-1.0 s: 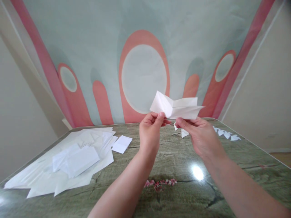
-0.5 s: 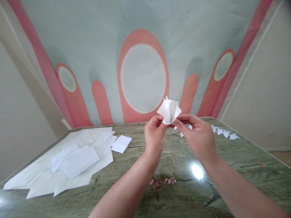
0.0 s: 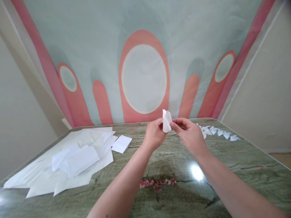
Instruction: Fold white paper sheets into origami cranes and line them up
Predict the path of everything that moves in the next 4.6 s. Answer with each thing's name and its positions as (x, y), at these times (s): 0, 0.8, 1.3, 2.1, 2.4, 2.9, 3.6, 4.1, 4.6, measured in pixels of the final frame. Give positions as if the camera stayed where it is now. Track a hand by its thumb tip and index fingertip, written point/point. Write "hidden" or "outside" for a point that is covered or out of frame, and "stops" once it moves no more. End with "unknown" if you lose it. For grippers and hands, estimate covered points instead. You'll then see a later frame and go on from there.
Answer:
white origami paper, partly folded: (167, 121) (159, 150) (161, 149) (162, 151) (162, 152) (163, 153) (163, 155) stops
left hand: (173, 127)/(172, 127) (165, 155)/(162, 154) (165, 155)/(163, 155) (162, 152)/(165, 154) (161, 151)/(164, 158) (162, 152)/(164, 158) (164, 155)/(165, 156) (164, 153)/(163, 151) (160, 157)/(161, 149)
right hand: (171, 123)/(171, 122) (162, 152)/(162, 152) (164, 152)/(164, 153) (164, 153)/(168, 158) (164, 154)/(166, 157) (164, 153)/(165, 155) (166, 150)/(166, 155) (166, 152)/(167, 155) (166, 152)/(166, 152)

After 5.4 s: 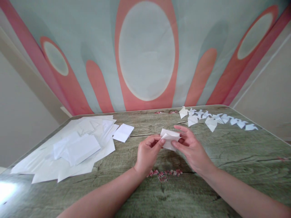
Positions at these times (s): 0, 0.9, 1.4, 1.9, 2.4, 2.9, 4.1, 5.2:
white origami paper, partly folded: (170, 139) (167, 138) (170, 146) (171, 150) (169, 149) (169, 152) (170, 157) (165, 149)
left hand: (165, 140)/(166, 141) (166, 140)/(165, 139) (166, 140)/(163, 141) (168, 147)/(170, 144) (167, 145)/(169, 143) (167, 143)/(165, 142) (169, 144)/(168, 143) (163, 138)/(161, 140)
right hand: (173, 142)/(175, 129) (172, 142)/(171, 138) (174, 142)/(172, 143) (173, 144)/(172, 143) (172, 144)/(171, 145) (171, 143)/(172, 146) (170, 144)/(169, 144) (171, 144)/(171, 142)

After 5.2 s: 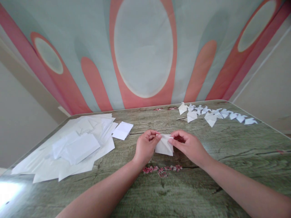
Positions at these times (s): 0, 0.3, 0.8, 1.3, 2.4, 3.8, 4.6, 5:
white origami paper, partly folded: (165, 145) (168, 145) (172, 146) (173, 151) (171, 136) (163, 133) stops
left hand: (162, 135)/(160, 136) (164, 137)/(161, 138) (166, 140)/(163, 141) (165, 147)/(165, 152) (173, 145)/(170, 147) (170, 141)/(167, 139) (170, 141)/(169, 140) (171, 142)/(171, 142)
right hand: (170, 140)/(170, 139) (172, 137)/(172, 139) (173, 135)/(173, 134) (170, 140)/(169, 142) (171, 137)/(169, 138) (175, 132)/(174, 131) (173, 133)/(173, 134) (174, 133)/(175, 135)

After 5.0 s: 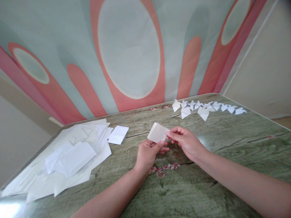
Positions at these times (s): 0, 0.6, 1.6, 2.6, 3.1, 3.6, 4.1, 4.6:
white origami paper, partly folded: (158, 133) (158, 134) (155, 139) (163, 143) (165, 156) (152, 138) (161, 146) (163, 146)
left hand: (166, 141)/(166, 142) (166, 142)/(167, 142) (159, 138)/(158, 139) (162, 146)/(159, 149) (165, 146)/(163, 149) (150, 135)/(145, 135) (160, 154)/(163, 147) (164, 153)/(162, 154)
right hand: (168, 132)/(169, 134) (164, 138)/(166, 143) (163, 147)/(167, 153) (168, 134)/(168, 138) (163, 142)/(163, 144) (166, 140)/(164, 139) (165, 151)/(160, 149) (171, 153)/(167, 149)

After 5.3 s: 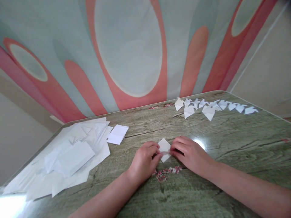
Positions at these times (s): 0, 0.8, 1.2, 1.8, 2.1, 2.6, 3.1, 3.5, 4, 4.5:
white origami paper, partly folded: (164, 150) (164, 150) (164, 151) (163, 149) (166, 153) (167, 154) (171, 158) stops
left hand: (161, 155)/(161, 158) (161, 151)/(159, 156) (161, 152)/(159, 156) (163, 164)/(165, 161) (162, 167)/(165, 161) (159, 168)/(169, 159) (157, 176)/(173, 167) (160, 185)/(174, 172) (161, 185)/(174, 177) unknown
right hand: (171, 151)/(172, 153) (171, 148)/(174, 151) (171, 148)/(174, 151) (177, 152)/(168, 156) (185, 141)/(178, 145) (179, 148)/(176, 150) (178, 156)/(177, 158) (175, 155)/(177, 155) (173, 153)/(176, 154) (172, 153)/(176, 154)

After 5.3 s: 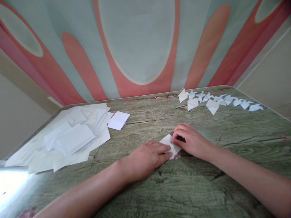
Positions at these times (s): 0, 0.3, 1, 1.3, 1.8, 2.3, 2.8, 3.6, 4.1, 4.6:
left hand: (166, 162)/(174, 158) (164, 161)/(176, 159) (163, 164)/(175, 156) (163, 166)/(175, 159) (162, 156)/(176, 158) (168, 148)/(169, 135) (168, 141)/(169, 139) (161, 157)/(162, 159) (162, 150)/(162, 152) (162, 148)/(161, 151)
right hand: (171, 140)/(175, 142) (172, 140)/(175, 141) (178, 149)/(173, 151) (188, 145)/(171, 146) (187, 140)/(170, 140) (180, 131)/(173, 129) (174, 144)/(173, 143) (175, 153)/(176, 157) (173, 147)/(175, 152) (173, 146)/(176, 150)

